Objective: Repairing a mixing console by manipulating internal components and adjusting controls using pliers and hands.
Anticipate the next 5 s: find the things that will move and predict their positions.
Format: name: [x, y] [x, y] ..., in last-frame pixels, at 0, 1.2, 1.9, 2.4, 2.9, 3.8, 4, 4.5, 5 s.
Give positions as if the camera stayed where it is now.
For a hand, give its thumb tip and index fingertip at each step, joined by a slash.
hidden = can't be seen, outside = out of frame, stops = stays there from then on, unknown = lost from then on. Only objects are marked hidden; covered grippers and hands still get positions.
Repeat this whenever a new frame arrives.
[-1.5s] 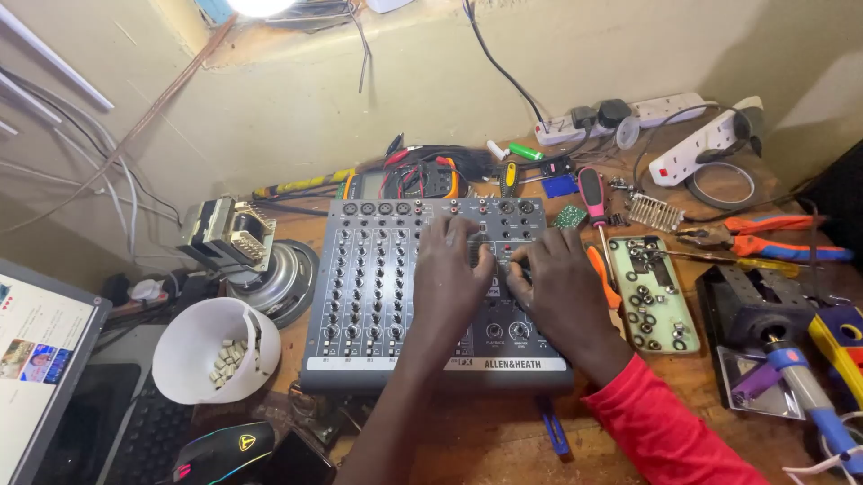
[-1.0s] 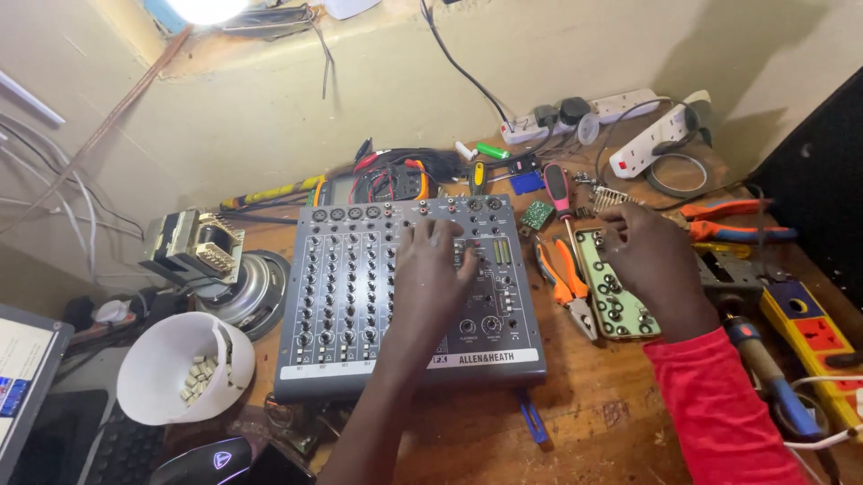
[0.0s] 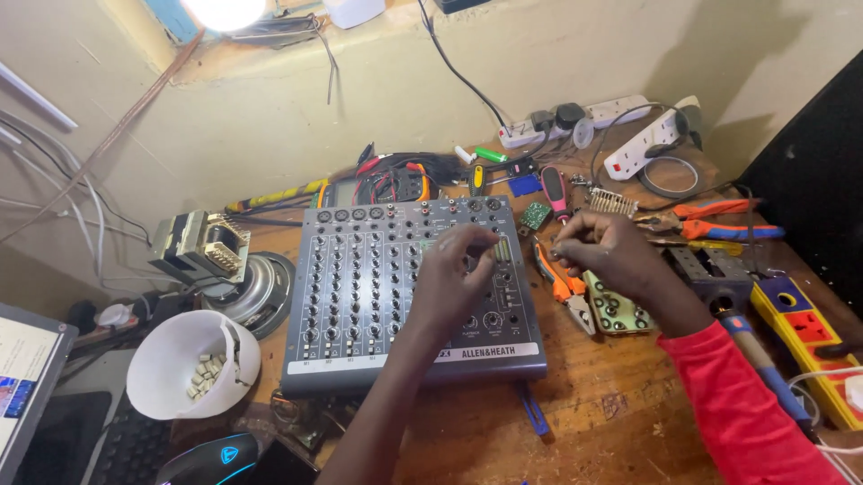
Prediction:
small metal jack nut: [554, 252] [513, 314] stops
left hand: [488, 250]/[498, 237] [490, 286]/[493, 275] [489, 285]/[493, 278] [488, 287]/[494, 277] [490, 287]/[494, 278] [491, 287]/[494, 278] [490, 287]/[494, 278] [498, 296]/[501, 287] [498, 295]/[498, 286]
right hand: [557, 249]/[558, 245] [513, 314]/[512, 317] [517, 315]/[509, 311] [518, 318]/[511, 316] stops

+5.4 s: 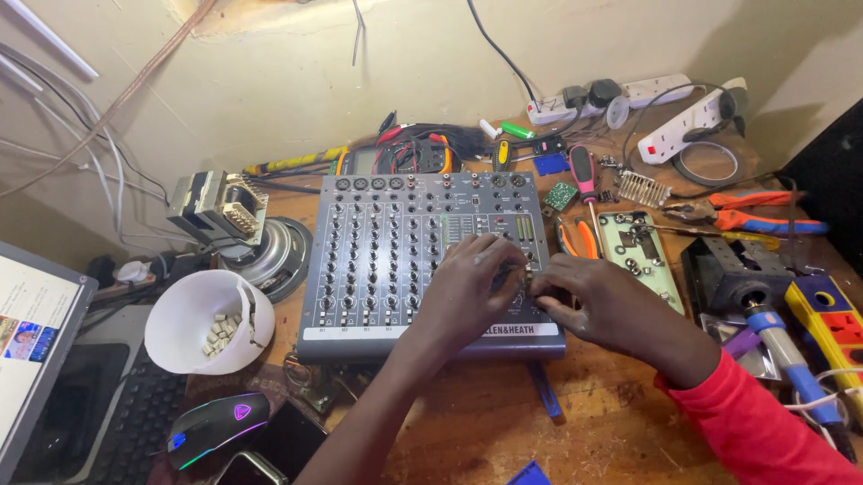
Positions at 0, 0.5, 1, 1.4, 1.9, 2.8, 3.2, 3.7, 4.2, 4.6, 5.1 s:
left hand: [521, 272]/[522, 265] [521, 272]/[522, 265] [522, 270]/[520, 265] [521, 272]/[522, 265] [521, 272]/[522, 265] [521, 272]/[521, 264] [521, 273]/[521, 264] [537, 297]/[525, 288] [542, 300]/[532, 291] [546, 297]/[531, 292] [547, 288]/[534, 290]
right hand: [540, 301]/[532, 295] [537, 300]/[539, 293] [541, 296]/[539, 297] [541, 300]/[544, 297] [542, 303]/[542, 293] [533, 298]/[532, 298] [533, 291]/[538, 289] [575, 262]/[569, 273] [543, 254]/[531, 259] stops

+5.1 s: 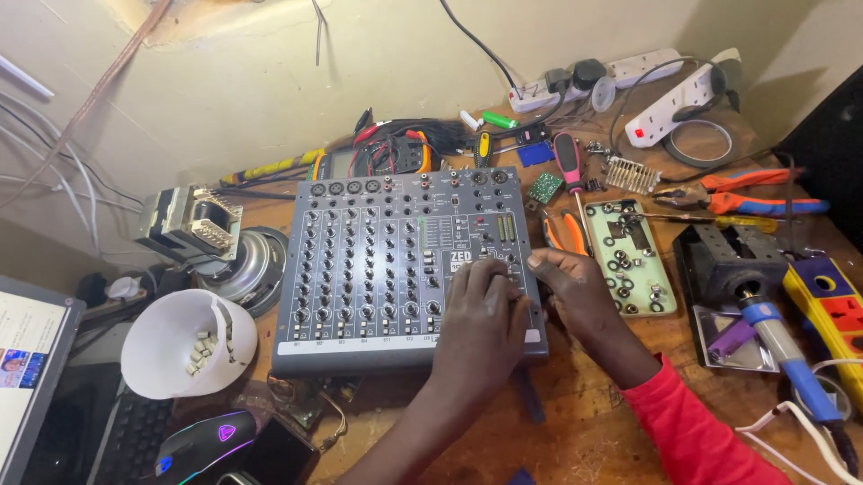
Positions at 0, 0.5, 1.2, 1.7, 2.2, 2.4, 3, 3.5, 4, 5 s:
small metal jack nut: hidden hidden hidden hidden hidden hidden [550, 228] [492, 204] stops
left hand: [524, 297]/[511, 299] [523, 299]/[507, 300] [522, 299]/[510, 298] [520, 298]/[508, 303] [516, 298]/[509, 309] [506, 312]/[519, 303] [517, 304]/[507, 308] [486, 252]/[476, 233] [477, 200]/[474, 189] [475, 202]/[472, 192]
right hand: [529, 256]/[513, 264] [527, 259]/[512, 265] [528, 259]/[515, 275] [527, 261]/[513, 273] [571, 243]/[563, 239] [640, 245]/[631, 256] [558, 227]/[543, 221] [503, 206]/[490, 196] [497, 200]/[490, 193] [498, 202]/[491, 200]

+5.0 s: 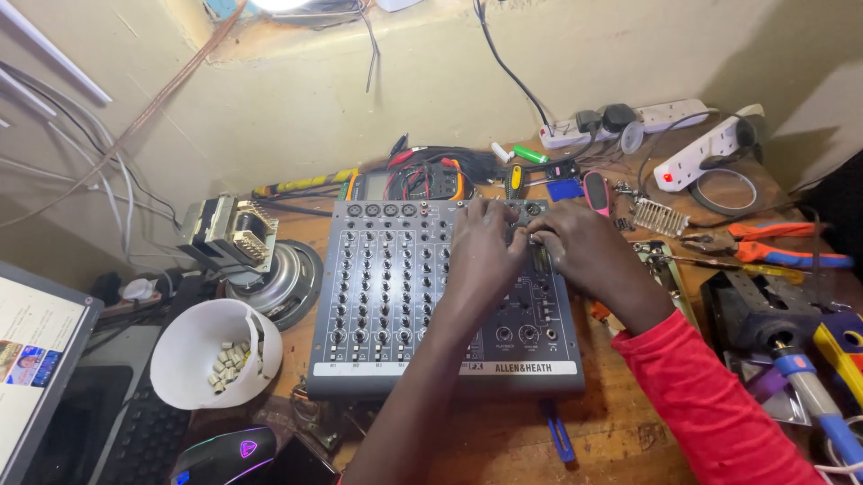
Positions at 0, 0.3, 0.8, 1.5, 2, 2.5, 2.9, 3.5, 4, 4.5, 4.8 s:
right hand: [539, 234]/[532, 232] [535, 239]/[528, 233] [535, 239]/[528, 235] [534, 238]/[536, 232] [529, 238]/[524, 233] [535, 238]/[530, 235] [533, 238]/[533, 235] [534, 241]/[530, 235] [537, 238]/[527, 235] [533, 238]/[531, 233] [523, 235]/[550, 239]

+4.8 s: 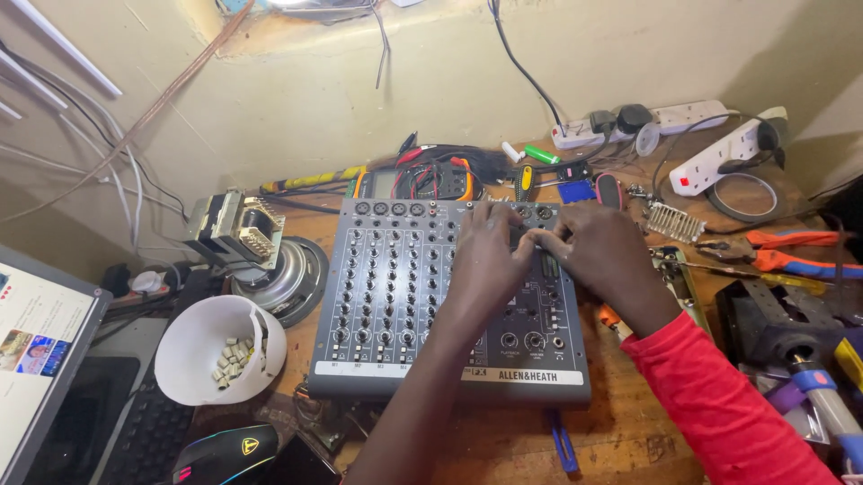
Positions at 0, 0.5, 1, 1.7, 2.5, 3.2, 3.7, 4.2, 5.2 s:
orange-handled pliers: [610, 317] [610, 317] [610, 317] [610, 317] [610, 317] [610, 317] [614, 318] [628, 304] [598, 316]
left hand: [531, 233]/[519, 224] [530, 234]/[519, 223] [528, 238]/[519, 226] [530, 238]/[520, 227] [560, 237]/[545, 235] [555, 231]/[557, 230] [558, 282]/[559, 260] [620, 292]/[620, 282] [585, 322]/[587, 312]
right hand: [532, 237]/[560, 242] [539, 237]/[555, 242] [538, 238]/[555, 246] [551, 212]/[557, 240] [680, 142]/[664, 170] [609, 274]/[618, 252] [598, 267]/[597, 259] [682, 279]/[709, 245] [609, 334]/[631, 240]

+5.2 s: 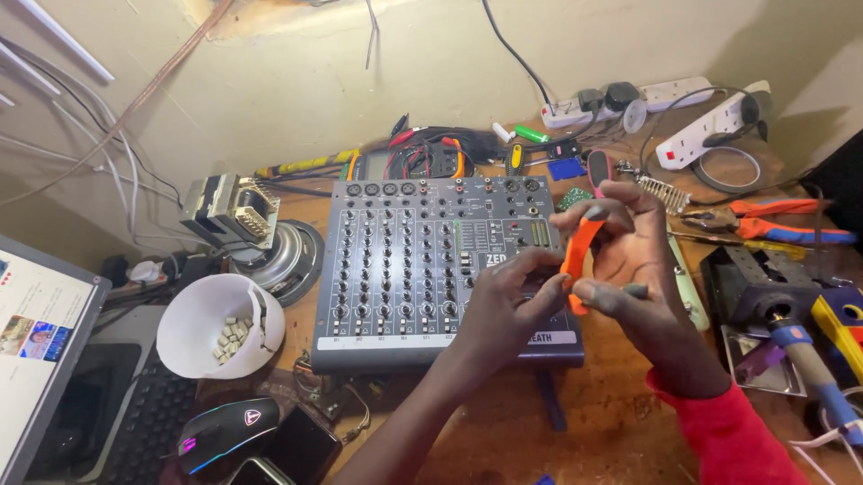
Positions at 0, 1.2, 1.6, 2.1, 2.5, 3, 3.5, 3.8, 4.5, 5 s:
orange-handled pliers: [577, 273] [570, 273] [582, 269] [579, 267] [577, 266] [589, 282] [578, 274] [577, 271] [579, 287] [563, 286]
left hand: [565, 279]/[567, 271] [594, 307]/[550, 255] [594, 302]/[552, 249] [572, 264]/[577, 242] [578, 270]/[579, 246] [574, 263]/[578, 251] [582, 280]/[566, 269] [581, 275]/[566, 266] [571, 283]/[579, 274] [563, 285]/[545, 279]
right hand: [584, 283]/[604, 195] [590, 263]/[558, 186] [582, 270]/[564, 165] [585, 256]/[576, 168] [596, 271]/[573, 213] [609, 279]/[634, 239] [602, 269]/[568, 200] [613, 267]/[580, 198] [599, 276]/[617, 241] [588, 287]/[549, 215]

